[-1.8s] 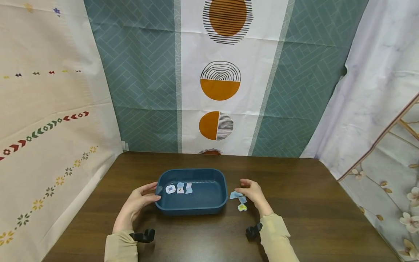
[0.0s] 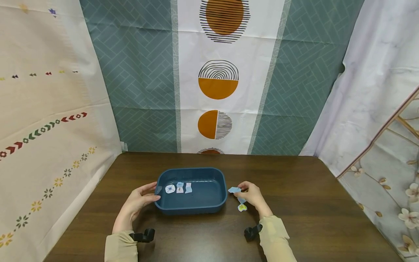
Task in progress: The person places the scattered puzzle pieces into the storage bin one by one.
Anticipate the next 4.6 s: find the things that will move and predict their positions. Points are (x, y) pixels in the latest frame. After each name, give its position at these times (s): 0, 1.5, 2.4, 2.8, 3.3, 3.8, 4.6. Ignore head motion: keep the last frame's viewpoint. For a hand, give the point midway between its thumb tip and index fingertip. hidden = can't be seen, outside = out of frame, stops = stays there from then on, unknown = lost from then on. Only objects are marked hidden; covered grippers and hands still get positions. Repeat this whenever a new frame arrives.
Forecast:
irregular light blue puzzle piece: (234, 190) (243, 184) (230, 170) (215, 166) (204, 172) (199, 178) (198, 185)
right hand: (235, 192) (244, 185) (232, 169) (218, 165) (206, 170) (201, 177) (199, 184)

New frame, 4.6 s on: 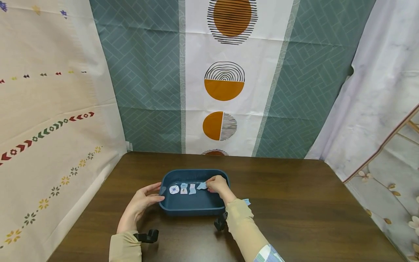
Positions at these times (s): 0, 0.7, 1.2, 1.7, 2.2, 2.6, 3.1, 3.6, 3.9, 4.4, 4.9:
right hand: (203, 185) (204, 184) (205, 183) (209, 176) (226, 170) (241, 177) (246, 187) (247, 196) (247, 199) (247, 201) (246, 203)

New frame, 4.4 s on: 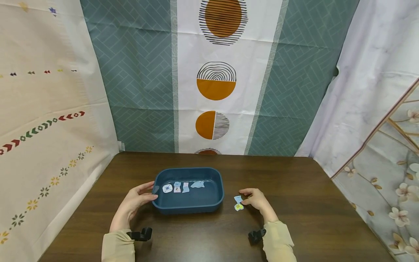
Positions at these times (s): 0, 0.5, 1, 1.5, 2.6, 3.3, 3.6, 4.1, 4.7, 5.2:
square light blue puzzle piece: (238, 199) (238, 199) (240, 198) (240, 197) (241, 188) (224, 176) (211, 175) (188, 178) (171, 190) (169, 201)
right hand: (239, 198) (239, 200) (240, 199) (241, 197) (241, 188) (224, 176) (211, 174) (188, 177) (170, 189) (167, 201)

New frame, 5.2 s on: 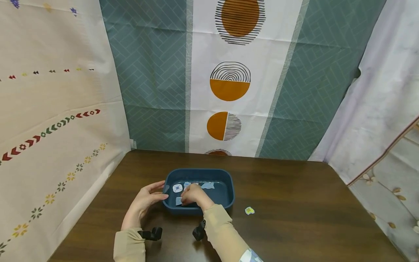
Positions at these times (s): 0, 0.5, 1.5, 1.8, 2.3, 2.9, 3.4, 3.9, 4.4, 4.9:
right hand: (178, 201) (178, 203) (184, 194) (187, 187) (207, 176) (233, 174) (239, 186) (243, 196) (246, 204) (247, 211)

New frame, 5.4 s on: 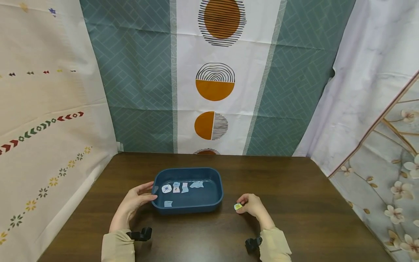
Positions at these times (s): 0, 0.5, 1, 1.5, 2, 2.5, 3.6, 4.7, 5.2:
yellow and white puzzle piece: (238, 207) (238, 206) (239, 205) (238, 199) (229, 187) (214, 178) (185, 198) (183, 201) (183, 202)
right hand: (236, 209) (237, 207) (238, 203) (237, 197) (228, 184) (214, 176) (185, 193) (183, 197) (184, 197)

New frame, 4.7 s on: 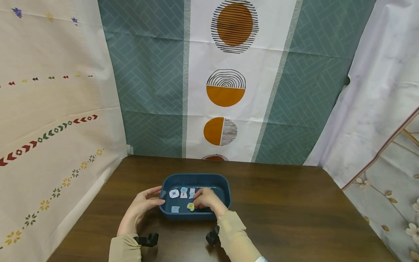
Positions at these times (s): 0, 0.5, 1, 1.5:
right hand: (191, 202) (192, 202) (195, 197) (202, 194)

